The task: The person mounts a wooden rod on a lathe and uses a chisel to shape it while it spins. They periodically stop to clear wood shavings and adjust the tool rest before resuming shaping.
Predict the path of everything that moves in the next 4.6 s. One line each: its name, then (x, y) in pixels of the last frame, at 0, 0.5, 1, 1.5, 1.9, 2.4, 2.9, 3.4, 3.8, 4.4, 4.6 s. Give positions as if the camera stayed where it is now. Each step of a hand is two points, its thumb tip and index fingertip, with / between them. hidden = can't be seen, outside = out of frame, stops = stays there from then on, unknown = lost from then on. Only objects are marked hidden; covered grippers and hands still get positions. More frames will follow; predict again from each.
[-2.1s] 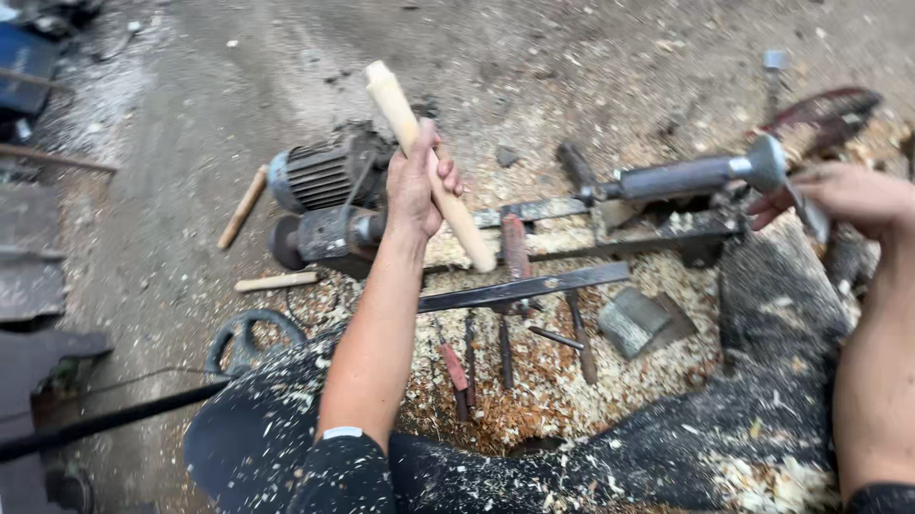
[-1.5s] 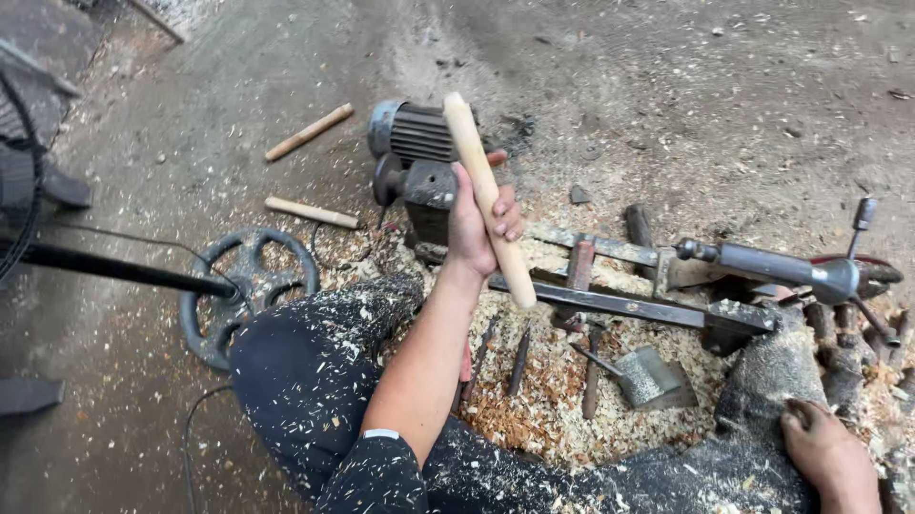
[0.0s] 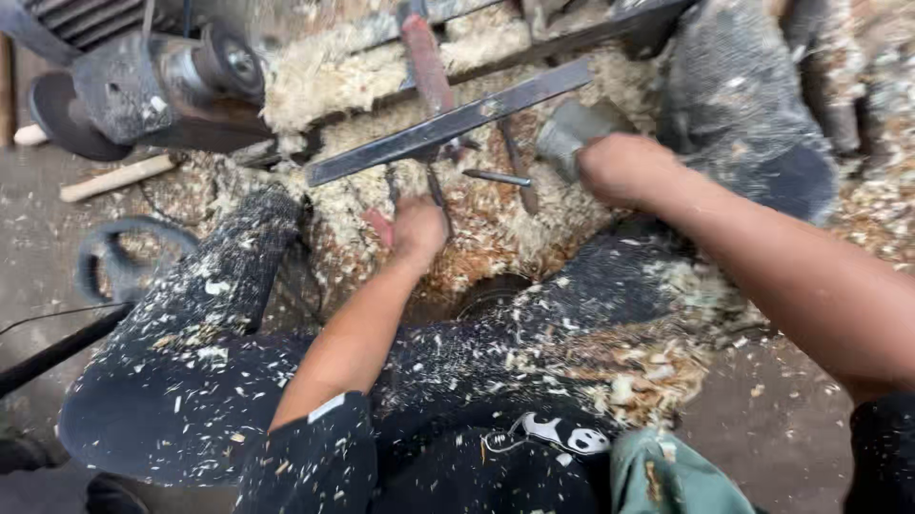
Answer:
round grey sharpening stone: hidden hidden (461, 183) (383, 248) (369, 215) (369, 220) (355, 193) (399, 128) (424, 126) (425, 140) (428, 136)
flat chisel with brown wooden handle: (518, 168) (526, 146) (581, 215) (508, 209) (517, 216) (513, 204) (543, 197) (642, 197) (634, 162) (599, 214) (600, 167)
left hand: (444, 232)/(433, 232) (429, 191)/(416, 190) (463, 171)/(449, 176) (348, 242)/(364, 215) (321, 240)/(339, 199) (318, 250)/(337, 203) (295, 217)/(325, 162) (319, 134)/(368, 62) (339, 142)/(384, 84) (359, 159)/(385, 111) (364, 161)/(386, 114)
right hand: (593, 179)/(597, 172) (522, 155)/(536, 147) (537, 232)/(552, 217) (463, 219)/(460, 186) (431, 240)/(448, 218) (431, 239)/(446, 209) (438, 206)/(438, 153) (493, 164)/(497, 119) (509, 172)/(530, 136) (492, 184)/(509, 153) (494, 178)/(511, 149)

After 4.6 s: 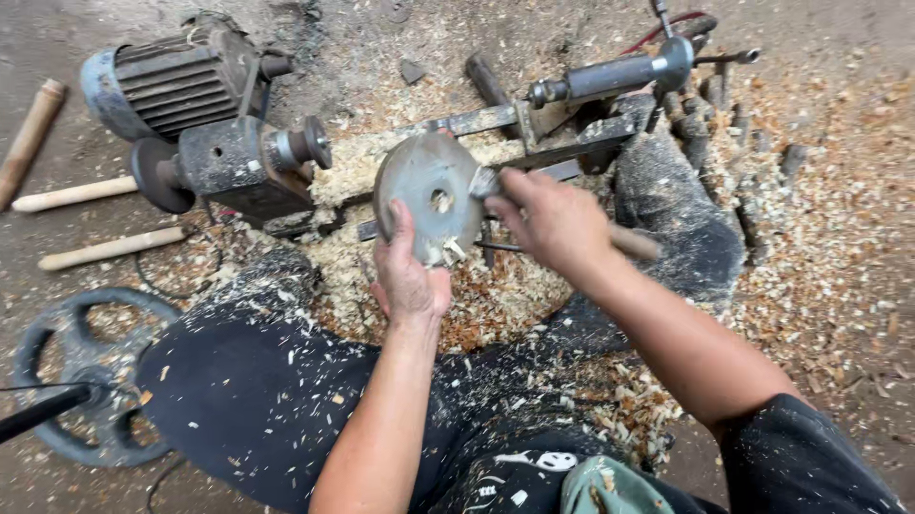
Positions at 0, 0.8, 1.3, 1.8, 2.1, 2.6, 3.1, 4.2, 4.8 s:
round grey sharpening stone: (432, 198) (427, 200) (426, 196) (421, 195) (429, 193) (418, 202) (429, 198) (410, 205) (408, 209)
flat chisel with brown wooden handle: (565, 216) (555, 212) (558, 210) (550, 236) (560, 217) (555, 238) (567, 251) (551, 235) (544, 246)
left hand: (387, 210)/(395, 185) (388, 209)/(384, 180) (388, 209)/(381, 180) (388, 208)/(386, 183) (387, 209)/(390, 184) (381, 201)/(392, 176) (386, 207)/(399, 177) (363, 223)/(383, 191) (362, 227)/(379, 195)
right hand: (480, 232)/(493, 212) (476, 238)/(489, 215) (474, 234)/(488, 207) (482, 243)/(481, 217) (479, 237)/(489, 220) (492, 237)/(486, 216) (483, 243)/(487, 215) (482, 261)/(483, 225) (486, 257)/(477, 218)

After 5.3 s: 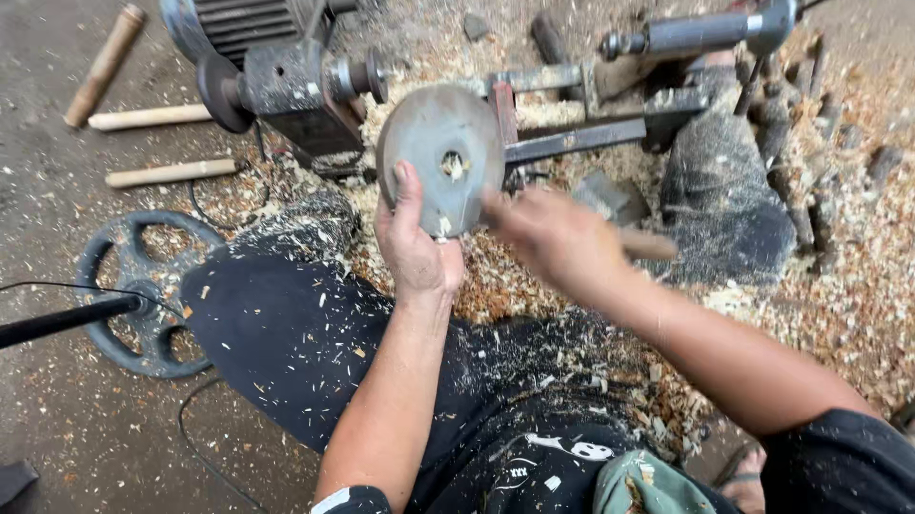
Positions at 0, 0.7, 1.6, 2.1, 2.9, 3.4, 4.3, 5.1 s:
round grey sharpening stone: (443, 161) (451, 166) (439, 174) (439, 179) (448, 186) (446, 181) (331, 197) (311, 231)
flat chisel with brown wooden handle: (575, 230) (584, 224) (573, 236) (574, 254) (583, 241) (573, 258) (500, 264) hidden
left hand: (406, 173)/(419, 147) (412, 175)/(416, 149) (410, 184)/(418, 163) (405, 185)/(417, 161) (399, 194)/(416, 166) (398, 184)/(415, 157) (278, 227)/(299, 185) (257, 250)/(276, 220)
right hand: (510, 211)/(508, 191) (518, 206)/(506, 171) (517, 221)/(498, 191) (510, 216)/(493, 186) (614, 183)/(579, 132) (493, 227)/(506, 191) (475, 266)/(484, 249) (411, 251)/(415, 243)

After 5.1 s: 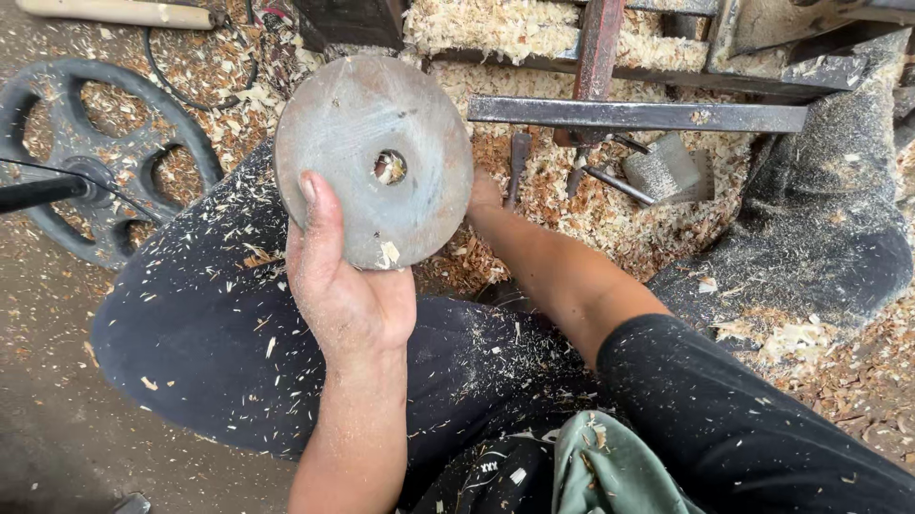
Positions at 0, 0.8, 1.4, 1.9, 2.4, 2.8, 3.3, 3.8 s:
round grey sharpening stone: (375, 163) (358, 135) (596, 122) (724, 116) (730, 125) (750, 140) (825, 106) (772, 98)
wide chisel with dark red handle: hidden (494, 254) outside hidden hidden hidden hidden hidden
left hand: (304, 184)/(320, 133) (301, 169)/(317, 108) (556, 96)/(574, 43) unknown
right hand: (436, 178)/(441, 168) (459, 193)/(465, 179) (701, 166)/(665, 183) (797, 207)/(781, 192) (789, 218)/(756, 211) (811, 214)/(782, 192) (844, 203)/(843, 164) (762, 211)/(791, 166)

